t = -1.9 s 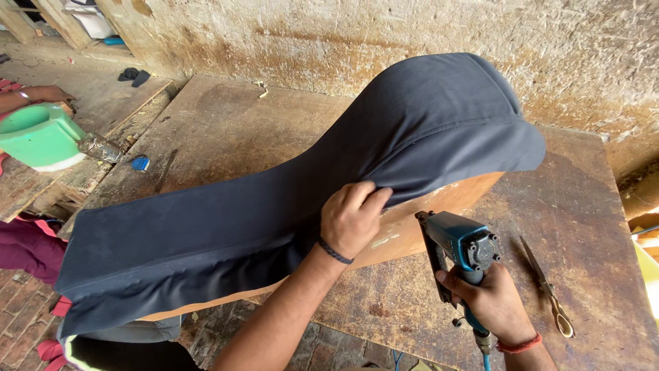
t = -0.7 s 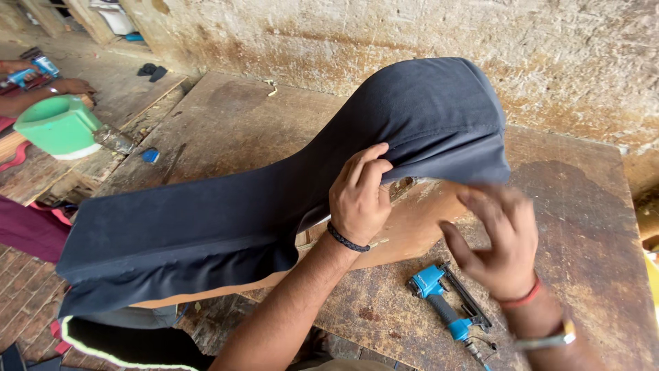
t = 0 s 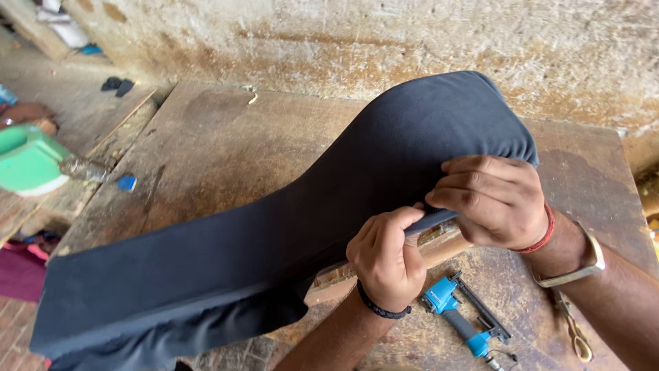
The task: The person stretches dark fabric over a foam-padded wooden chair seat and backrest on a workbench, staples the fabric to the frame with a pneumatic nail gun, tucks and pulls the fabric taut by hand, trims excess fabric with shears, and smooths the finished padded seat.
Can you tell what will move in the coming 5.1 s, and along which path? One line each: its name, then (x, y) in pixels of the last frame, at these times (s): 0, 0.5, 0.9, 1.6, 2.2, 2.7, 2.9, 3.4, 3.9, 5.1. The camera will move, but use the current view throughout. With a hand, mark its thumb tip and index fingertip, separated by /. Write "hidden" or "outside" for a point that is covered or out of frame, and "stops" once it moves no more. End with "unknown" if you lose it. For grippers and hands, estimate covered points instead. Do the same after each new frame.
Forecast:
blue pneumatic staple gun: (460, 313) (460, 313) (460, 313) (454, 298) (514, 330) (460, 280) (471, 273) (464, 266) (403, 273) (375, 289)
padded wooden seat covered in dark fabric: (314, 227) (319, 232) (330, 234) (327, 239) (297, 250) (287, 241) (292, 239) (284, 245) (306, 238) (280, 252)
left hand: (406, 218)/(413, 210) (405, 211)/(419, 203) (415, 215)/(426, 202) (422, 236)/(426, 209) (409, 266)/(426, 240) (390, 298)/(402, 273) (373, 277)/(381, 262) (376, 288)/(377, 265) (389, 269)/(396, 266) (353, 280)/(365, 275)
right hand: (449, 189)/(437, 192) (478, 199)/(454, 199) (492, 188)/(481, 190) (449, 319)/(461, 296) outside (462, 326)/(494, 339) (454, 317)/(495, 328) (447, 304)/(486, 323) (429, 321)/(441, 312) (389, 323)/(405, 318)

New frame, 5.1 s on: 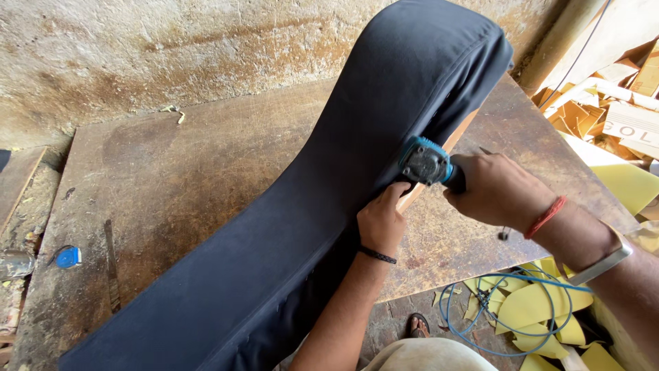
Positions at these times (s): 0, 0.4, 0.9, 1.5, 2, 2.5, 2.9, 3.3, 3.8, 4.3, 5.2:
blue pneumatic staple gun: (432, 166) (416, 180) (438, 162) (396, 202) (417, 185) (394, 197) (385, 210) (391, 204) (379, 220) (395, 237) (466, 173)
padded wooden seat covered in dark fabric: (319, 206) (320, 204) (309, 204) (314, 209) (303, 217) (312, 210) (300, 221) (301, 221) (301, 219) (309, 215) (384, 152)
left hand: (392, 196)/(403, 183) (392, 202)/(403, 186) (374, 199)/(375, 196) (381, 217)/(385, 208) (356, 218)/(350, 206) (371, 233)/(378, 218) (358, 246)/(360, 232) (356, 244)/(364, 230) (366, 254)/(369, 248) (359, 261)/(367, 255) (454, 99)/(447, 64)
right hand: (449, 191)/(457, 184) (437, 204)/(444, 202) (433, 199)/(448, 195) (416, 228)/(421, 222) (417, 222)/(433, 225) (400, 232)/(413, 225) (391, 245)/(410, 241) (391, 240)/(411, 244) (380, 256)/(398, 259) (392, 273)/(413, 266) (470, 194)/(469, 169)

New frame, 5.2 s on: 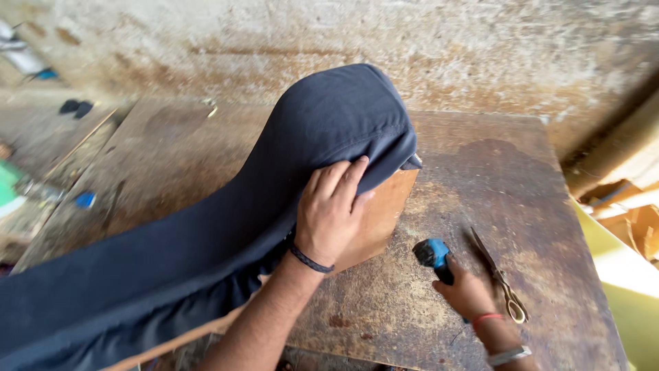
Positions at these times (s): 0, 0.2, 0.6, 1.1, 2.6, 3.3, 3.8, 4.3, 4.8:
blue pneumatic staple gun: (437, 260) (418, 269) (431, 279) (431, 279) (431, 279) (425, 285) (527, 208) (471, 176) (465, 175)
padded wooden seat covered in dark fabric: (263, 227) (259, 216) (275, 210) (285, 194) (301, 204) (284, 218) (292, 222) (296, 223) (244, 219)
left hand: (372, 192)/(364, 157) (353, 182)/(353, 166) (366, 186)/(360, 165) (342, 163)/(350, 155) (393, 154)/(393, 129) (422, 155)/(427, 143) (433, 159)/(436, 141) (443, 138)/(440, 136) (369, 182)/(370, 169)
right hand: (434, 283)/(449, 256) (415, 281)/(421, 257) (402, 176)/(413, 142) (375, 166)/(379, 132) (417, 142)/(407, 140) (418, 302)/(432, 277) (500, 253)/(510, 257) (448, 210)/(466, 222) (448, 210)/(462, 218)

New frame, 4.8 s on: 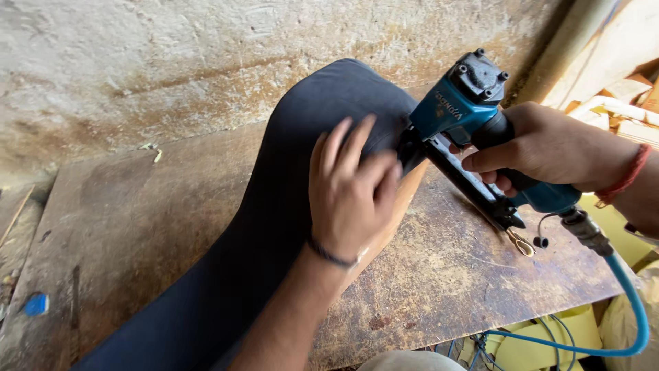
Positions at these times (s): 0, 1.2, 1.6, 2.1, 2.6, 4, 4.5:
blue pneumatic staple gun: (482, 129) (443, 156) (453, 152) (523, 197) (440, 235) (447, 110) (463, 205)
padded wooden seat covered in dark fabric: (273, 247) (266, 249) (258, 251) (267, 241) (294, 233) (278, 233) (290, 245)
left hand: (392, 165)/(384, 153) (378, 204)/(377, 181) (375, 217)/(363, 193) (389, 207)/(370, 177) (391, 160)/(375, 152) (389, 155)/(396, 157) (387, 159)/(393, 164)
right hand: (468, 168)/(481, 171) (439, 205)/(467, 203) (445, 196)/(478, 199) (505, 230)/(521, 231) (440, 254)/(435, 225) (447, 146)/(459, 147) (459, 224)/(460, 216)

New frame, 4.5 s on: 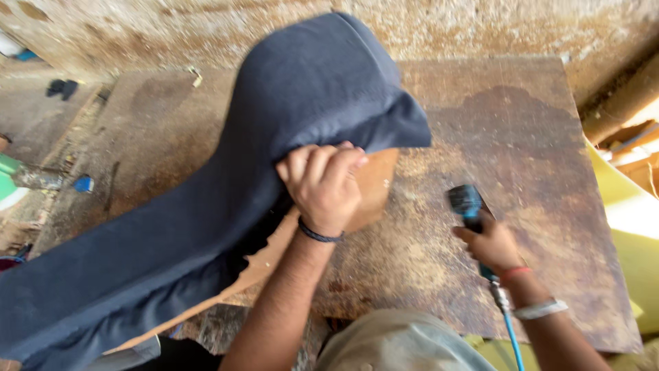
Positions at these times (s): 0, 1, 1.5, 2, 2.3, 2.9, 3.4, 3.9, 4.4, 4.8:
blue pneumatic staple gun: (470, 211) (438, 253) (438, 253) (438, 253) (433, 244) (316, 295) (298, 292) (294, 280) (281, 291) (266, 300)
padded wooden seat covered in dark fabric: (237, 206) (246, 194) (243, 184) (233, 180) (231, 179) (238, 215) (233, 210) (240, 206) (244, 202) (242, 208)
brass-handled shears: (498, 232) (494, 233) (476, 222) (436, 220) stops
left hand: (355, 146)/(359, 152) (368, 106)/(372, 99) (385, 172)/(389, 165) (265, 238)/(224, 230) (234, 233)/(236, 221) (276, 266)/(277, 254) (263, 280)/(270, 266) (245, 279)/(252, 284) (245, 263)/(251, 268) (252, 265)/(257, 268)
right hand: (455, 231)/(463, 222) (470, 252)/(485, 263) (467, 240)/(477, 248) (420, 261)/(434, 242) (426, 263)/(441, 232) (315, 317)/(319, 296) (301, 307)/(300, 283) (305, 302)/(298, 271) (285, 308)/(282, 285) (269, 322)/(271, 307)

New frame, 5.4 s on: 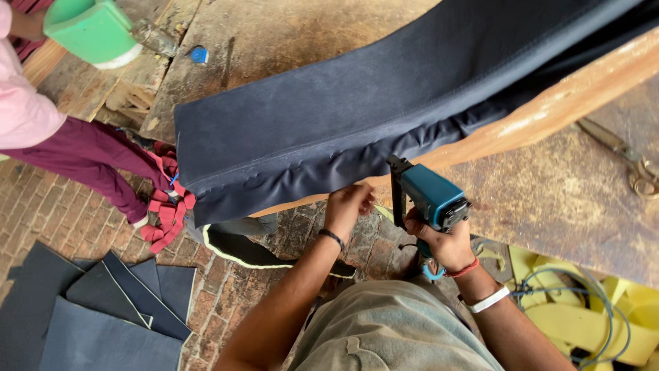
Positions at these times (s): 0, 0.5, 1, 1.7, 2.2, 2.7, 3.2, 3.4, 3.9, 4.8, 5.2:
blue pneumatic staple gun: (429, 201) (342, 112) (268, 72) (278, 66) (243, 77) (285, 105) (199, 68) (200, 67) (203, 65) (283, 196) (411, 357)
green foam container: (93, 31) (93, 31) (93, 31) (93, 31) (93, 31) (82, 34) (170, 97) (171, 108) stops
left hand: (370, 186)/(374, 190) (312, 151)/(291, 123) (242, 160)/(232, 157) (206, 88)/(212, 90) (151, 46)/(145, 32) (103, 60)/(88, 49) (184, 129)/(183, 121) (199, 112)/(204, 113) (199, 103)/(204, 108) (185, 169)/(217, 151) (373, 263)/(373, 310)
right hand: (409, 224)/(413, 208) (340, 124)/(324, 101) (269, 80)/(273, 80) (286, 75)/(294, 73) (250, 93)/(261, 92) (286, 120)/(295, 120) (211, 83)/(221, 80) (210, 80)/(222, 77) (212, 78)/(226, 78) (289, 217)/(306, 193) (397, 349)/(405, 326)

